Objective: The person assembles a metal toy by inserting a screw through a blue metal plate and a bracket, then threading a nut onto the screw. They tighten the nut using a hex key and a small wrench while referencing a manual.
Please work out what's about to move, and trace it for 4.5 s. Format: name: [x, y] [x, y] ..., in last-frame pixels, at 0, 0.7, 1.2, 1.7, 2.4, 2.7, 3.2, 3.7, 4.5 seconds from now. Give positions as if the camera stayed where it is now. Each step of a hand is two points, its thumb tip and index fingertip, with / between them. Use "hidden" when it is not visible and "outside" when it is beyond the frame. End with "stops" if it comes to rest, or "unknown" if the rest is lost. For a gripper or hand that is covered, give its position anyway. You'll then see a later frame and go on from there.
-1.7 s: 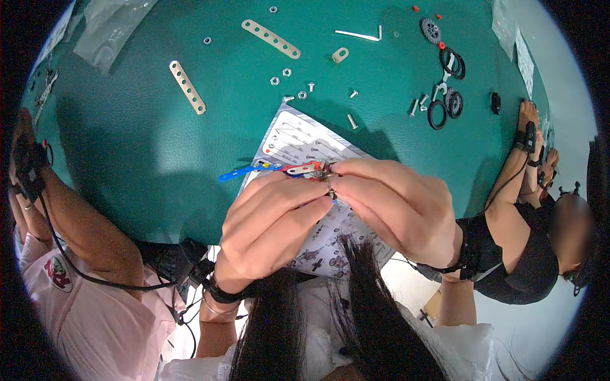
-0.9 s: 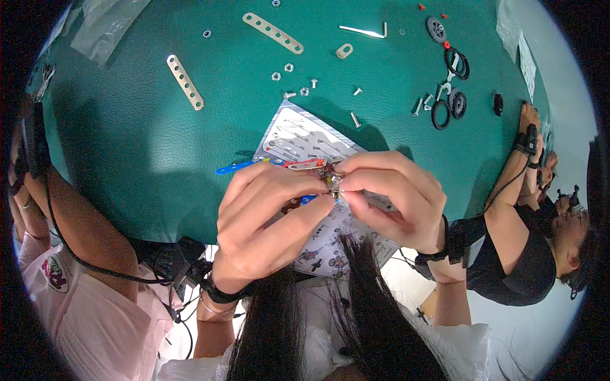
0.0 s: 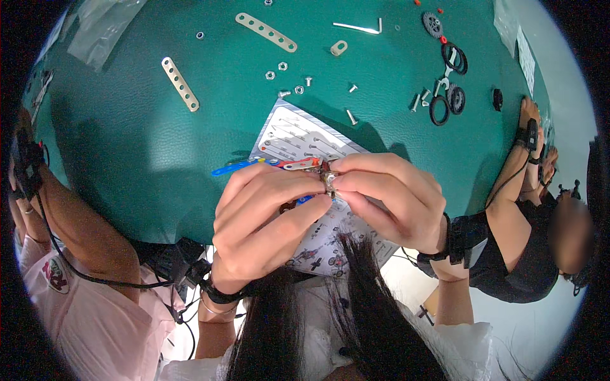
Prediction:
left hand: [313, 216]/[323, 198] [319, 207]/[321, 195] [313, 208]/[323, 191] [316, 224]/[325, 195] [318, 225]/[322, 196] [317, 225]/[321, 196] [320, 205]/[321, 197] [321, 210]/[319, 199] [318, 210]/[320, 198]
right hand: [344, 194]/[340, 180] [348, 199]/[344, 185] [342, 200]/[340, 183] [344, 200]/[349, 179] [360, 206]/[346, 180] [356, 204]/[345, 180] [345, 195]/[340, 179] [341, 197]/[338, 180] [351, 197]/[342, 176]

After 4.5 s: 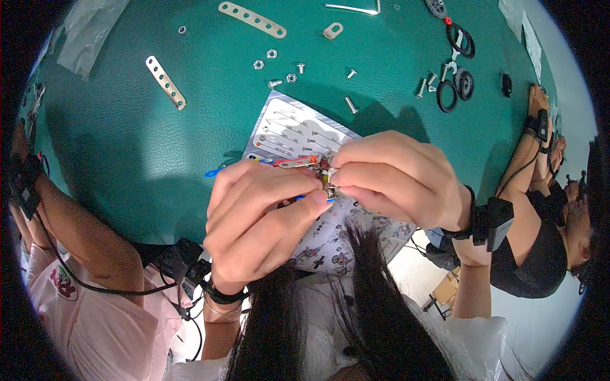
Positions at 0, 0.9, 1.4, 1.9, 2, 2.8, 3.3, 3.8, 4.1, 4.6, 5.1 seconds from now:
metal toy assembly with blue and red plates: [297, 165] [294, 159] [295, 158] [293, 157] [293, 157] [298, 159] [303, 162] [315, 180] [311, 196] [305, 174] [299, 167]
small metal angle bracket: [330, 174] [331, 174] [328, 174] [328, 175] [326, 173] [328, 177] [329, 177] [336, 195] [316, 192] [312, 177] [328, 190]
left hand: [320, 208]/[320, 197] [323, 204]/[316, 192] [319, 199]/[318, 182] [321, 200]/[316, 178] [321, 198]/[317, 177] [327, 202]/[322, 184] [323, 206]/[322, 183] [325, 215]/[327, 196] [307, 206]/[304, 187] [307, 202]/[297, 186] [322, 216]/[310, 200]
right hand: [355, 193]/[344, 171] [351, 191]/[343, 171] [357, 195]/[341, 172] [355, 192]/[344, 181] [351, 197]/[342, 183] [351, 200]/[341, 183] [356, 200]/[340, 182] [345, 211]/[336, 184] [336, 212]/[314, 181] [322, 191]/[317, 168] [337, 211]/[329, 190]

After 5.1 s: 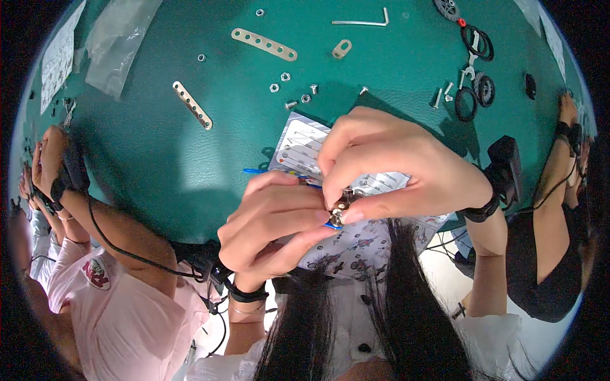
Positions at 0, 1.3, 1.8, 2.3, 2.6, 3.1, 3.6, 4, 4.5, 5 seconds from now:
metal toy assembly with blue and red plates: [315, 184] [310, 178] [312, 180] [310, 181] [306, 185] [308, 192] [302, 188] [304, 183] [301, 175] [298, 174]
small metal angle bracket: [340, 206] [331, 191] [335, 195] [334, 197] [337, 202] [339, 213] [327, 205] [327, 194] [324, 181] [318, 186]
left hand: [335, 228]/[323, 214] [331, 212]/[321, 197] [336, 218]/[326, 204] [336, 219]/[319, 212] [328, 223]/[329, 214] [330, 237]/[330, 227] [328, 234]/[326, 221] [332, 221]/[325, 211] [327, 204]/[317, 189] [317, 203]/[305, 192]
right hand: [348, 225]/[340, 206] [342, 194]/[324, 183] [345, 199]/[327, 185] [348, 200]/[331, 185] [351, 205]/[330, 192] [352, 222]/[331, 203] [349, 219]/[344, 203] [349, 212]/[342, 198] [345, 199]/[337, 185] [340, 202]/[340, 186]

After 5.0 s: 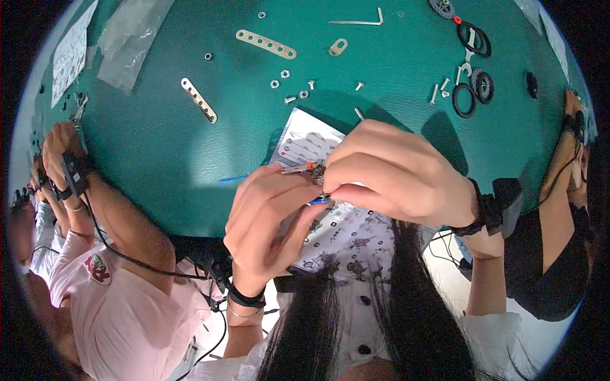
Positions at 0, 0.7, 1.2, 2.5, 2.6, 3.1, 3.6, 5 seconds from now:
metal toy assembly with blue and red plates: [303, 171] [307, 179] [318, 193] [323, 167] [319, 170] [319, 172] [317, 173] [319, 167]
small metal angle bracket: [323, 183] [321, 185] [333, 206] [350, 185] [345, 186] [347, 187] [346, 188] [353, 180]
left hand: [322, 201]/[310, 188] [318, 202]/[317, 192] [326, 219]/[319, 205] [346, 208]/[341, 196] [343, 211]/[338, 198] [349, 215]/[335, 206] [342, 214]/[337, 209] [350, 208]/[341, 193]
right hand: [344, 199]/[344, 183] [353, 203]/[348, 187] [357, 217]/[363, 204] [377, 210]/[366, 185] [378, 213]/[363, 185] [365, 207]/[361, 191] [363, 208]/[361, 192] [365, 200]/[362, 185]

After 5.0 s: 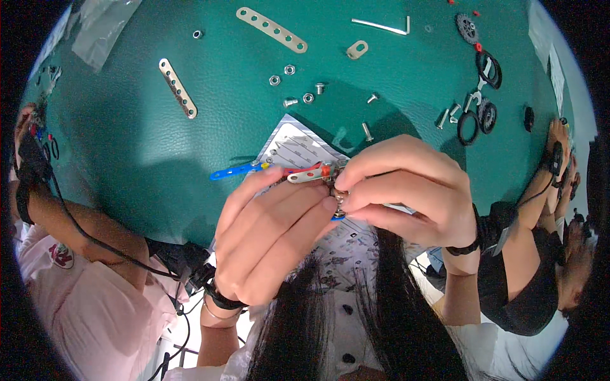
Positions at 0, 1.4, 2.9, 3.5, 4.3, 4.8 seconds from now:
metal toy assembly with blue and red plates: [303, 175] hidden outside outside [403, 65] [399, 69]
small metal angle bracket: [356, 50] [356, 50] [356, 50] [382, 56] [414, 68] [409, 72]
right hand: [350, 216]/[352, 201] [357, 202]/[340, 164] [318, 189]/[300, 171] [364, 76]/[358, 55] [419, 92]/[432, 70] [411, 102]/[427, 78]

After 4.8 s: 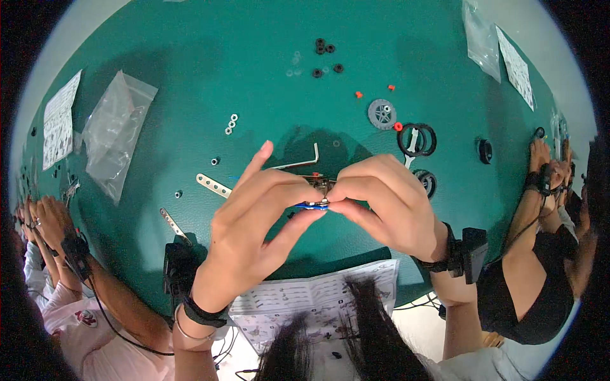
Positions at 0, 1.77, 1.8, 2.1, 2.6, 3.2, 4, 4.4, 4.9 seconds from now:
metal toy assembly with blue and red plates: [315, 193] [315, 216] [317, 218] [315, 219] [303, 190] [306, 184] [301, 187] stops
small metal angle bracket: [326, 190] [337, 208] [336, 208] [338, 215] [335, 215] [336, 209] [334, 209] [336, 211] [337, 216]
left hand: [312, 212]/[313, 198] [309, 221]/[320, 207] [311, 220]/[322, 207] [312, 229]/[315, 229] [307, 246]/[319, 227] [313, 226]/[317, 222] [312, 237]/[315, 228] [313, 233]/[317, 229] [314, 232]/[316, 233]
right hand: [334, 212]/[337, 195] [340, 215]/[335, 191] [341, 214]/[336, 191] [340, 226]/[339, 204] [340, 226]/[340, 206] [346, 217]/[340, 201] [341, 219]/[336, 199] [342, 221]/[332, 200] [341, 224]/[334, 203]

